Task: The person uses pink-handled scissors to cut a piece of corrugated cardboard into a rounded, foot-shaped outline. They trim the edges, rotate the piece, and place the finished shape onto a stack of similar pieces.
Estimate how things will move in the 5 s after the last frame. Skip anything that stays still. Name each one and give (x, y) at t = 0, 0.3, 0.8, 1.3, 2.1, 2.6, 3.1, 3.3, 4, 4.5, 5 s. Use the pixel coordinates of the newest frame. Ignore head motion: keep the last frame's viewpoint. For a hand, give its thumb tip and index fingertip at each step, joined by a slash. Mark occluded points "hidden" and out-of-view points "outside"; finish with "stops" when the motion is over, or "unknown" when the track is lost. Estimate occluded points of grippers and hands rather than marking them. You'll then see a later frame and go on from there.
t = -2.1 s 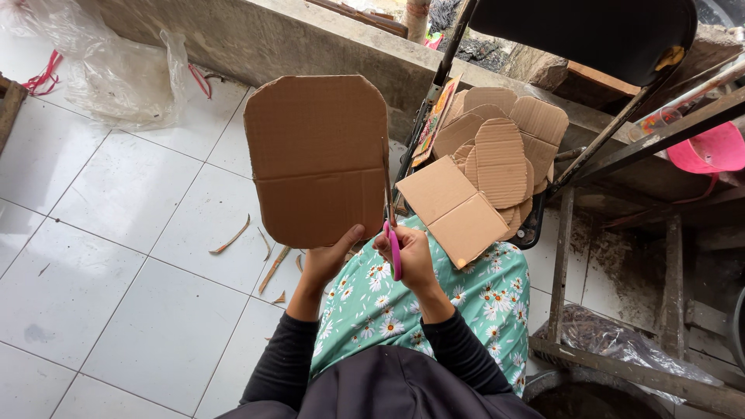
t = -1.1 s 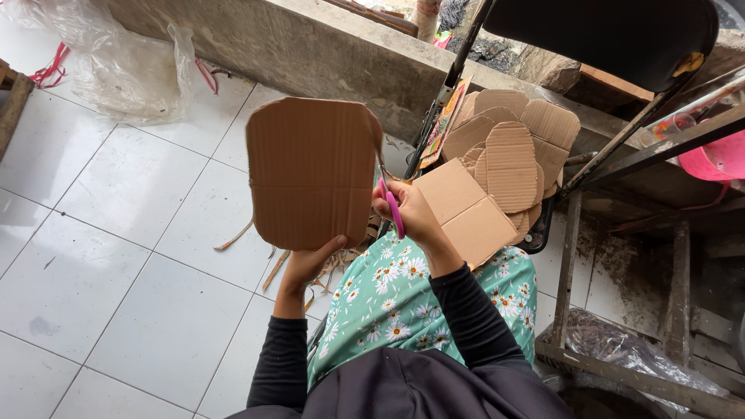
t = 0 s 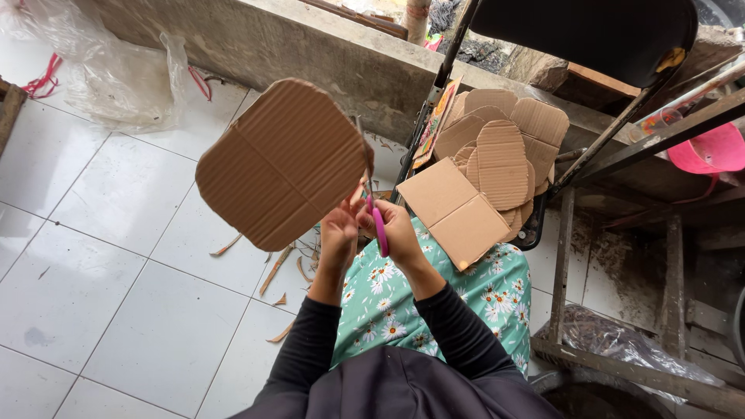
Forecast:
rounded corrugated cardboard piece: (283, 164) (290, 159) (298, 164) (298, 168) (309, 171) (281, 157) (281, 142) (291, 136) (333, 160) (275, 148) (285, 145)
pink-handled scissors: (374, 209) (381, 205) (385, 208) (387, 208) (395, 200) (375, 205) (380, 203) (383, 200) (399, 180) (366, 224) (375, 222)
left hand: (356, 225)/(343, 189) (355, 190)/(353, 184) (357, 204)/(355, 199) (355, 213)/(354, 204) (345, 233)/(344, 221) (350, 208)/(342, 190) (340, 195)/(322, 179) (335, 201)/(317, 180) (345, 223)/(338, 204) (321, 203)/(303, 188) (332, 206)/(316, 189)
right hand: (361, 214)/(360, 218) (370, 226)/(361, 223) (371, 224)/(370, 219) (377, 223)/(371, 222) (383, 220)/(378, 216) (364, 223)/(371, 228) (370, 220)/(369, 229) (371, 222)/(372, 221) (387, 188)/(390, 206) (354, 250)/(361, 231) (363, 250)/(367, 239)

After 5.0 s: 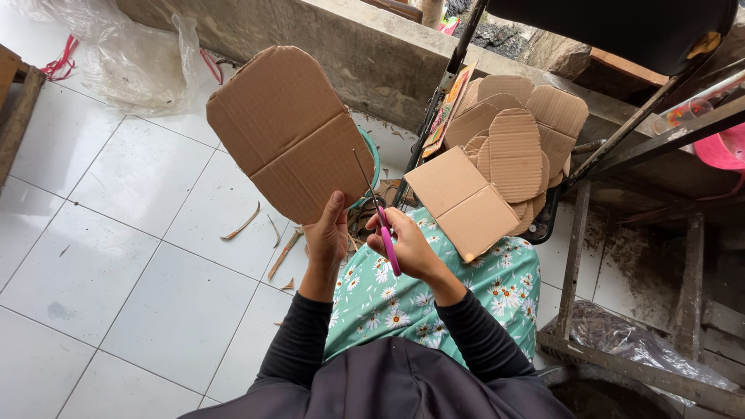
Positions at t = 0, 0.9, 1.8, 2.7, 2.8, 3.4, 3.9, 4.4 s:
rounded corrugated cardboard piece: (290, 135) (334, 145) (327, 146) (325, 143) (342, 154) (360, 171) (339, 167) (334, 172)
pink-handled scissors: (380, 214) (396, 217) (388, 208) (409, 248) (413, 245) (421, 215) (398, 206) (388, 202)
left hand: (336, 197)/(321, 180) (356, 218)/(353, 202) (340, 217)/(336, 195) (347, 214)/(339, 199) (354, 221)/(348, 209) (378, 244)/(372, 228) (360, 235)/(356, 222) (352, 236)/(347, 222)
right hand: (367, 242)/(372, 231) (383, 230)/(378, 229) (377, 222)/(372, 215) (421, 270)/(390, 274) (419, 267)/(392, 265) (412, 226)/(397, 206) (392, 217)/(388, 236) (381, 200)/(382, 220)

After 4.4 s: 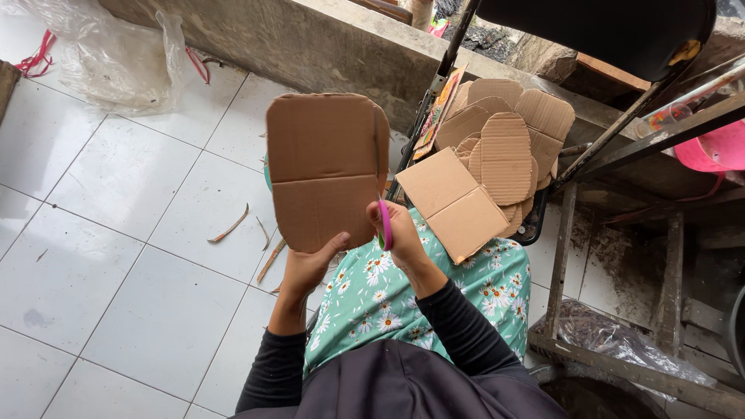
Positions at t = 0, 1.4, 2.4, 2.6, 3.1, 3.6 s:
rounded corrugated cardboard piece: (327, 172) (252, 159) (251, 161) (250, 162) (248, 153) (264, 152)
pink-handled scissors: (381, 203) (350, 178) (338, 191) (333, 188) (334, 188) (342, 186)
left hand: (345, 237)/(339, 223) (205, 218)/(217, 200) (304, 159)/(303, 158) (300, 159)/(301, 161) (304, 164)/(296, 158) (310, 169)/(309, 164)
right hand: (375, 201)/(375, 221) (342, 188)/(345, 196) (327, 196)/(327, 204) (323, 195)/(323, 202) (320, 200)/(329, 203) (326, 193)/(335, 204)

